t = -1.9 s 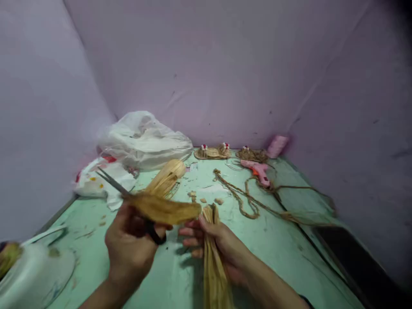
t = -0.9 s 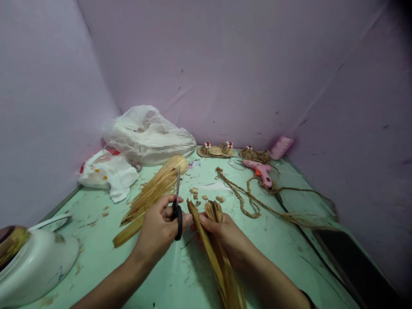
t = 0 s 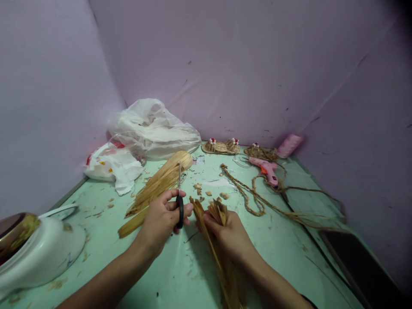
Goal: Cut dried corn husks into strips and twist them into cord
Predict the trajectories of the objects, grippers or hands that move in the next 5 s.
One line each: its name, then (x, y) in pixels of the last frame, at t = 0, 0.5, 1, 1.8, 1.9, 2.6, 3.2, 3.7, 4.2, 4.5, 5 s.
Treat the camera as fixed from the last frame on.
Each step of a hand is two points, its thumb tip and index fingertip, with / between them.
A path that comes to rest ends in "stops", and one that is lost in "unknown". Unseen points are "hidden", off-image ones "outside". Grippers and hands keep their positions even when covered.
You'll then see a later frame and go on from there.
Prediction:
black-handled scissors: (180, 197) (178, 195) (176, 191) (179, 201) (181, 207) (180, 217) (183, 220) (183, 217) (191, 218) (193, 219) (195, 218)
bundle of corn husk strips: (225, 253) (227, 250) (228, 248) (236, 246) (242, 242) (238, 243) (239, 245) (244, 246) (248, 249) stops
dried corn husk: (214, 251) (203, 252) (200, 248) hidden hidden hidden hidden hidden hidden hidden hidden
left hand: (196, 205)/(184, 196) (189, 210)/(183, 193) (184, 206)/(180, 190) (186, 215)/(191, 201) (182, 222)/(190, 209) (176, 227)/(186, 224) (182, 232)/(187, 234) (183, 235)/(192, 218) (196, 232)/(202, 223) (197, 236)/(202, 226) (200, 234)/(200, 228)
right hand: (200, 215)/(204, 223) (202, 214)/(200, 212) (204, 212)/(204, 214) (213, 206)/(211, 202) (219, 201)/(219, 198) (215, 201)/(214, 199) (209, 209)/(212, 207) (218, 210)/(209, 209) (215, 207)/(222, 219) (212, 213)/(221, 220) (213, 213)/(221, 220)

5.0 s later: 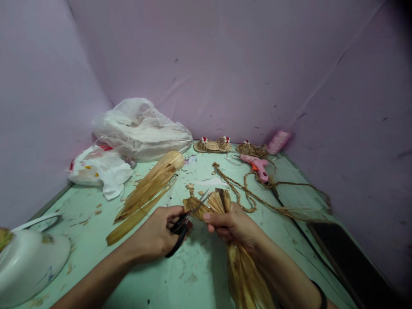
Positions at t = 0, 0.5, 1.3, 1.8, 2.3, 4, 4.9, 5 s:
black-handled scissors: (185, 220) (154, 188) (153, 184) (184, 234) (179, 210) (182, 225) (148, 182) (146, 183)
bundle of corn husk strips: (238, 251) (238, 243) (230, 245) (215, 248) (233, 241) (234, 246) (229, 239) (229, 238)
narrow dried corn husk strip: (131, 222) hidden hidden (195, 209) (227, 222) hidden hidden hidden
dried corn husk: hidden hidden hidden (149, 187) (149, 187) (149, 187) (157, 177) (158, 178)
left hand: (190, 237)/(191, 230) (160, 201)/(159, 188) (152, 195)/(156, 184) (178, 231)/(186, 219) (188, 225)/(187, 210) (191, 237)/(197, 224) (143, 191)/(146, 181) (142, 191)/(145, 183)
right hand: (203, 214)/(212, 220) (212, 197)/(215, 206) (199, 217)/(214, 216) (198, 203)/(192, 208) (208, 202)/(213, 197) (201, 216)/(206, 213) (207, 225)/(208, 215) (208, 220)/(208, 212)

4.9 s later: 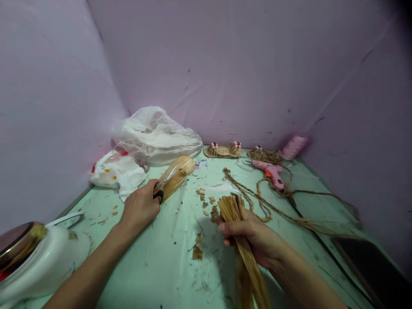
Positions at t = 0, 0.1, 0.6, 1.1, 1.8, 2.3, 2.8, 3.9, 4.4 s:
black-handled scissors: (161, 186) (159, 187) (160, 189) (201, 222) (190, 206) (186, 204) (192, 213) (191, 206) (191, 206)
bundle of corn husk strips: (245, 249) (245, 248) (234, 247) (232, 247) (235, 257) (234, 258) (233, 254) (221, 262) (220, 263)
dried corn husk: (170, 182) (171, 182) (177, 183) (226, 243) (222, 249) (219, 249) (218, 246) (202, 257) (205, 258)
left hand: (156, 194)/(159, 185) (155, 194)/(158, 187) (171, 203)/(165, 184) (215, 246)/(209, 227) (204, 227)/(195, 208) (197, 218)/(186, 199) (208, 227)/(196, 208) (203, 221)/(193, 204) (199, 220)/(192, 202)
right hand: (220, 232)/(221, 222) (221, 228)/(221, 219) (217, 209)/(216, 209) (220, 209)/(223, 205) (210, 224)/(211, 209) (209, 232)/(211, 218) (212, 219)/(213, 216) (205, 234)/(200, 224) (201, 235)/(204, 227)

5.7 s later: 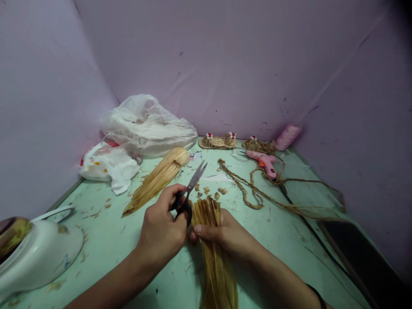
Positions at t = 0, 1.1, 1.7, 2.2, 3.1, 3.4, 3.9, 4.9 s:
black-handled scissors: (187, 194) (166, 179) (185, 208) (191, 214) (169, 194) (156, 175) (145, 166) (182, 197)
bundle of corn husk strips: (215, 254) (240, 236) (247, 232) (243, 237) (245, 237) (241, 236) (240, 236) (224, 248)
wide pale corn husk: (158, 179) (158, 179) (158, 179) (158, 179) (158, 179) (167, 169) (160, 171) (201, 217)
left hand: (186, 208)/(182, 189) (182, 190)/(173, 177) (193, 219)/(196, 212) (198, 228)/(203, 222) (178, 200)/(176, 186) (151, 184)/(154, 172) (146, 176)/(144, 164) (195, 208)/(188, 189)
right hand: (194, 229)/(194, 230) (218, 200)/(219, 202) (223, 194)/(228, 192) (215, 207)/(221, 208) (217, 202)/(218, 201) (214, 202)/(219, 204) (213, 201)/(217, 202) (208, 200)/(203, 196)

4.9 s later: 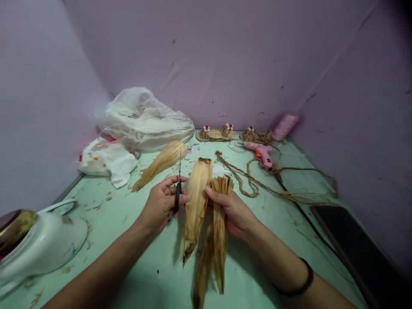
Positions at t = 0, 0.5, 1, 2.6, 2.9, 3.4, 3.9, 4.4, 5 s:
black-handled scissors: (178, 187) (188, 197) (200, 227) (133, 205) (135, 213) (152, 201) (167, 219) (172, 189) (178, 199)
bundle of corn husk strips: (219, 232) (231, 219) (244, 221) (244, 203) (240, 193) (236, 193) (232, 195) (242, 206) (238, 213)
wide pale corn husk: (196, 204) (214, 198) (222, 201) (232, 194) (245, 166) (240, 161) (235, 165) (233, 208) (227, 211)
left hand: (191, 197)/(184, 180) (184, 211)/(196, 196) (181, 236)/(211, 224) (127, 225)/(132, 196) (128, 234)/(136, 205) (164, 207)/(163, 195) (180, 210)/(179, 203) (182, 197)/(180, 193) (179, 215)/(189, 210)
right hand: (203, 189)/(199, 186) (214, 186)/(217, 184) (219, 189)/(229, 187) (224, 197)/(218, 188) (238, 167)/(249, 160) (243, 161)/(252, 161) (237, 164)/(245, 165) (217, 182)/(221, 181) (212, 198)/(217, 195)

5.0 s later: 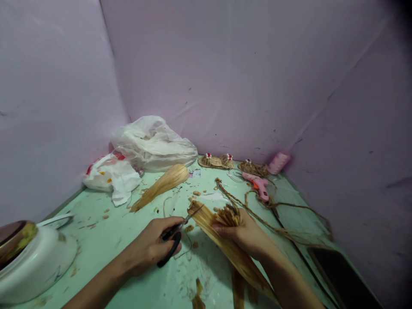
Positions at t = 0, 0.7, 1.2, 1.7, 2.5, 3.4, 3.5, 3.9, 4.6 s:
black-handled scissors: (180, 226) (171, 215) (191, 201) (181, 192) (150, 173) (187, 203) (187, 203) (157, 180) (183, 196)
bundle of corn husk strips: (237, 247) (235, 245) (228, 253) (230, 252) (239, 253) (243, 260) (243, 260) (256, 258) (243, 261)
wide pale corn husk: (228, 244) (226, 246) (207, 240) (203, 241) (133, 197) (184, 234) (185, 234) (140, 216) (147, 211)
left hand: (181, 243)/(190, 238) (182, 224)/(178, 215) (203, 214)/(195, 200) (187, 204)/(186, 192) (153, 182)/(157, 175) (197, 217)/(190, 206) (197, 218)/(190, 206) (158, 190)/(158, 184) (198, 208)/(186, 194)
right hand: (212, 228)/(217, 225) (214, 208)/(217, 210) (209, 213)/(208, 212) (214, 208)/(214, 212) (221, 210)/(217, 208) (213, 227)/(215, 221) (213, 228)/(214, 221) (231, 238)/(232, 229) (210, 243)/(208, 231)

